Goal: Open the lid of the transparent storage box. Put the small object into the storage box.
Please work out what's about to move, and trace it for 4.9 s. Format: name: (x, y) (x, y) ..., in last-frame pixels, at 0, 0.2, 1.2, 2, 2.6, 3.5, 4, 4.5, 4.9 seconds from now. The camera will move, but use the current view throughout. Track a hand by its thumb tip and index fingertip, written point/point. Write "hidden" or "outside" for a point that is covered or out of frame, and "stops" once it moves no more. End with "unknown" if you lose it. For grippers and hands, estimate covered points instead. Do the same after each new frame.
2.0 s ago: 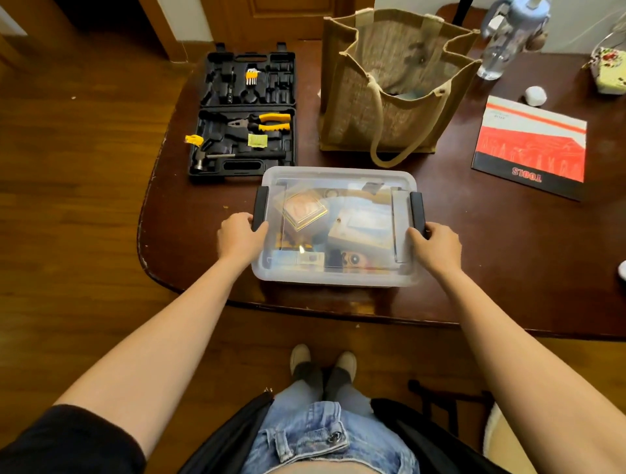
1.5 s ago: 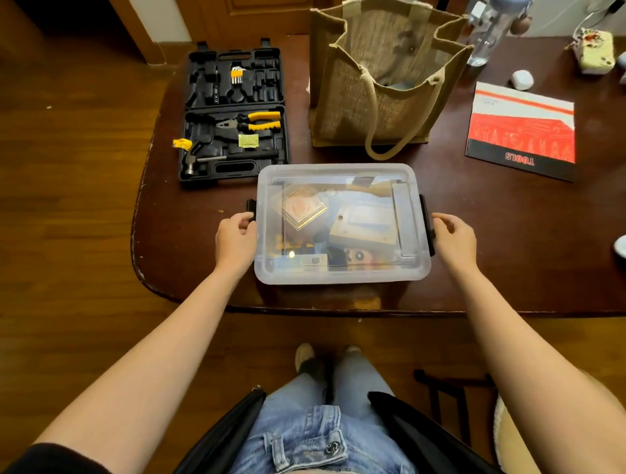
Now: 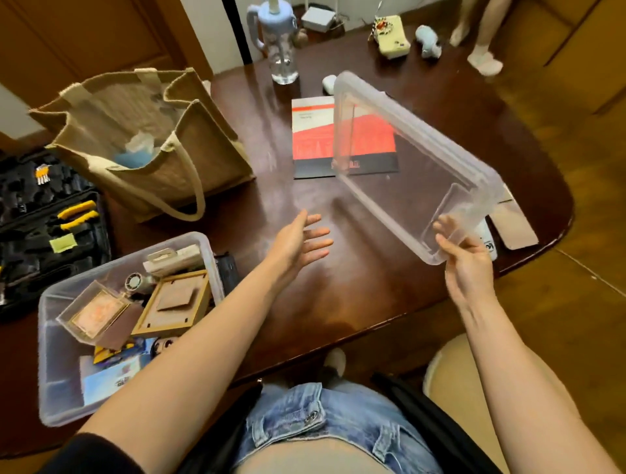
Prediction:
transparent plastic box lid: (411, 164) (341, 237) (363, 244) (369, 241) stops
small bottle with white cap: (278, 265) (278, 265) (278, 265) hidden hidden (220, 225) (159, 252) (158, 269) (107, 319)
clear cube box with pink rose: (97, 314) (97, 314) (97, 314) (97, 314) (97, 314) (97, 314) (107, 306) (98, 327) (81, 315)
white and green carton: (173, 260) (173, 260) (173, 260) (173, 260) (173, 260) (173, 260) (173, 260) (160, 267) (114, 315)
left hand: (306, 212)/(322, 219) (302, 222)/(326, 226) (317, 269)/(327, 255) (265, 261)/(279, 256) (87, 306)/(103, 295) (146, 268)/(146, 255) (118, 311)/(107, 281) (113, 300)/(112, 284) (87, 261)/(105, 252)
right hand: (436, 241)/(444, 221) (421, 270)/(407, 245) (396, 304)/(384, 271) (307, 258)/(296, 259) (244, 243)/(237, 236) (215, 226)/(218, 224) (149, 249)/(157, 253) (144, 267)/(163, 273) (96, 321)/(98, 321)

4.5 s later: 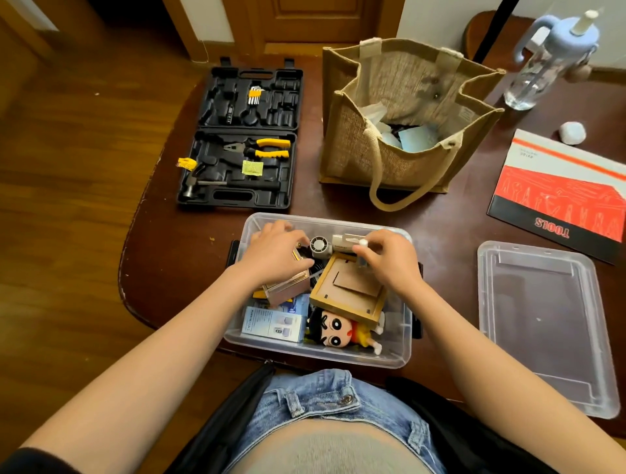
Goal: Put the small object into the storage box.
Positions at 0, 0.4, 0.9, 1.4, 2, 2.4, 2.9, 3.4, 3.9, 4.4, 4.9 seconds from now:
small bottle with white cap: (362, 251) (343, 291) (355, 279) (364, 269) (388, 250) (392, 247) (381, 252) (370, 256) (378, 257) stops
clear cube box with pink rose: (287, 274) (281, 251) stops
white and green carton: (347, 243) (325, 280) (342, 284) (337, 289) (327, 303) (343, 304) (339, 309) (337, 310) (337, 309) (337, 308) (345, 299)
left hand: (312, 258)/(310, 240) (320, 216)/(335, 215) (349, 262)/(345, 263) (359, 250)/(364, 248) (370, 282)/(378, 267) (374, 270)/(371, 263) (368, 273)/(362, 271) (366, 272)/(368, 259) (366, 265)/(379, 251) (369, 264)/(379, 251) (360, 287)/(356, 267)
right hand: (352, 243)/(361, 256) (335, 288)/(331, 287) (366, 240)/(367, 259) (357, 249)/(359, 271) (381, 243)/(384, 250) (396, 240)/(395, 248) (382, 259)/(375, 264) (374, 266)/(378, 254) (367, 264)/(369, 259) (367, 266)/(372, 257) (362, 281)/(361, 273)

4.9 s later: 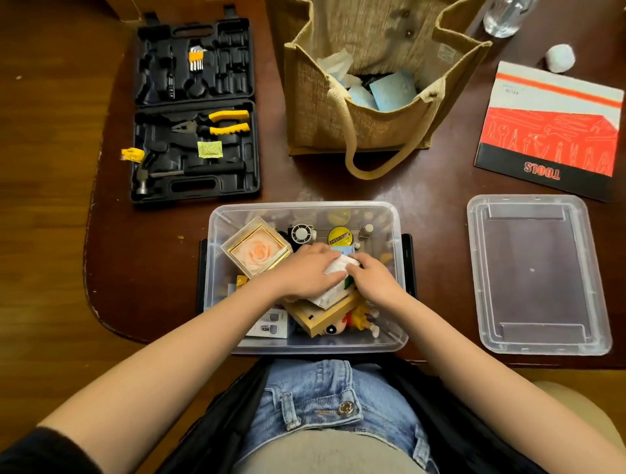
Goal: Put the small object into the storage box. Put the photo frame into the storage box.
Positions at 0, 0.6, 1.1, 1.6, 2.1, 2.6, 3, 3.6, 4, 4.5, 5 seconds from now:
wooden photo frame: (323, 310) (323, 310) (323, 310) (314, 302) (317, 299) (317, 299) (319, 301) (314, 303) (314, 303) (317, 300) (322, 293)
white and green carton: (334, 281) (326, 281) (322, 273) (331, 221) (346, 232) (345, 222) (346, 239) (347, 233) (347, 232) (355, 236) (344, 233)
left hand: (346, 272)/(341, 248) (317, 318)/(328, 271) (294, 284)/(310, 262) (305, 227)/(316, 204) (328, 225)/(348, 207) (346, 209)/(353, 197) (338, 230)/(343, 223) (322, 218)/(326, 218) (320, 223)/(324, 219) (327, 227)/(327, 222) (315, 230)/(320, 223)
right hand: (349, 263)/(346, 253) (333, 241)/(336, 240) (327, 240)/(330, 243) (313, 260)/(321, 242) (312, 263)/(319, 252) (310, 261)/(322, 246) (312, 262)/(320, 252) (309, 264)/(320, 251) (312, 267)/(319, 250) (317, 264)/(322, 251) (337, 254)/(349, 248)

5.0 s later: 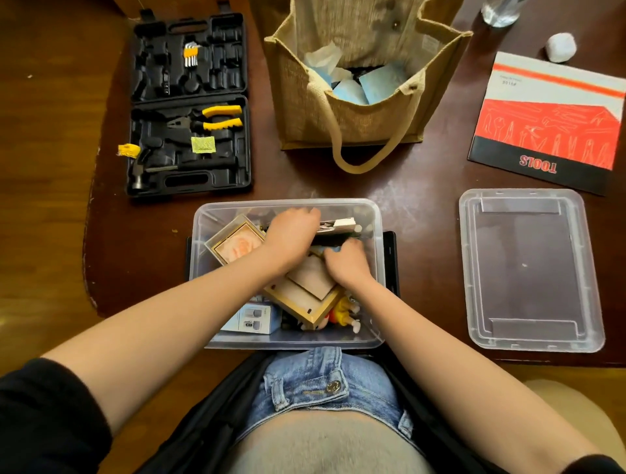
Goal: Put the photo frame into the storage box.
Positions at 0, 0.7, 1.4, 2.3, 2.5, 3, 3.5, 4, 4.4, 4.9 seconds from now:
wooden photo frame: (306, 285) (304, 285) (304, 285) (304, 285) (306, 285) (270, 284) (278, 277) (222, 300) (225, 301) (222, 282)
clear cube box with pink rose: (238, 243) (238, 243) (242, 250) (225, 290) (223, 289) (222, 248) stops
light blue packet: (229, 315) (229, 315) (229, 315) (229, 315) (229, 315) (229, 315) (300, 290) (286, 283) (286, 293) (258, 352)
yellow tape measure: (319, 293) (319, 293) (319, 293) (319, 293) (319, 293) (319, 293) (319, 293) (319, 293) (326, 289) (333, 285)
left hand: (301, 223)/(308, 217) (294, 219)/(287, 211) (272, 270)/(252, 216) (249, 305)/(245, 248) (249, 297)/(244, 254) (292, 270)/(285, 234) (290, 257)/(295, 230) (220, 275)/(226, 254) (216, 259)/(238, 242) (304, 286)/(311, 276)
right hand: (326, 248)/(340, 242) (327, 247)/(331, 244) (314, 236)/(305, 219) (316, 247)/(320, 229) (315, 245)/(319, 242) (293, 224)/(288, 247) (320, 262)/(325, 253) (331, 248)/(333, 254) (335, 248)/(335, 242) (300, 304)/(286, 302)

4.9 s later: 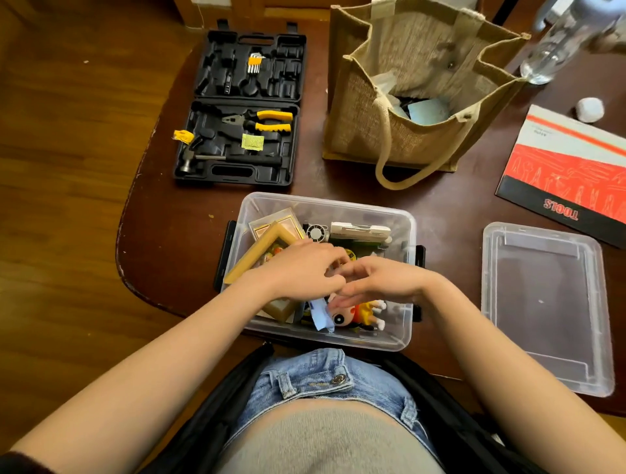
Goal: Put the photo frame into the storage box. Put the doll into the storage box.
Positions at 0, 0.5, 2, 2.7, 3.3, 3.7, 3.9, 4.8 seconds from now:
light blue packet: (321, 313) (318, 317) (308, 316) stops
yellow tape measure: (369, 282) (368, 283) (350, 265) hidden hidden hidden hidden hidden
left hand: (342, 278)/(347, 271) (327, 292)/(346, 277) (327, 249)/(338, 241) (332, 280)/(331, 279) (327, 275)/(350, 255) (330, 276)/(352, 257) (329, 276)/(352, 260) (330, 276)/(341, 263)
right hand: (336, 294)/(322, 291) (350, 266)/(351, 257) (352, 263)/(356, 256) (366, 268)/(363, 262) (376, 253)/(372, 252) (363, 272)/(359, 258) (363, 267)/(361, 250) (360, 271)/(358, 258)

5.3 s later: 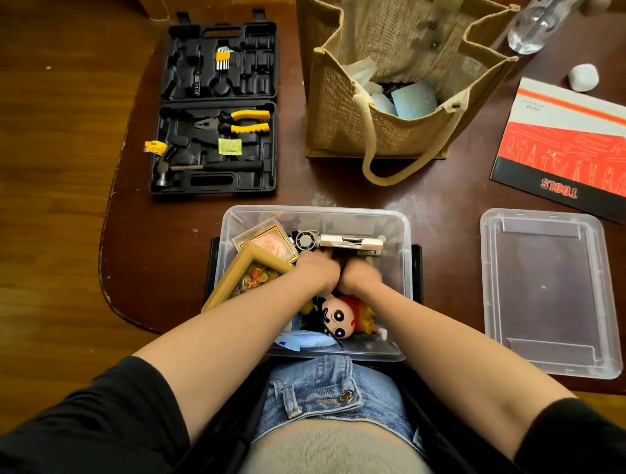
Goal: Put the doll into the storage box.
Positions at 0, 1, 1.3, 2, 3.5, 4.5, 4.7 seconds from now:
cartoon boy doll with red shirt: (346, 318) (346, 318) (346, 318) (346, 318) (345, 271) (343, 280) (342, 282)
left hand: (324, 280)/(331, 264) (324, 284)/(331, 269) (322, 282)/(329, 271) (321, 286)/(332, 293) (345, 272)/(340, 240) (333, 286)/(345, 259) (327, 286)/(347, 262)
right hand: (336, 286)/(340, 279) (355, 279)/(354, 268) (352, 280)/(358, 260) (350, 294)/(355, 300) (356, 321)/(363, 314) (381, 277)/(382, 280) (372, 266)/(366, 265)

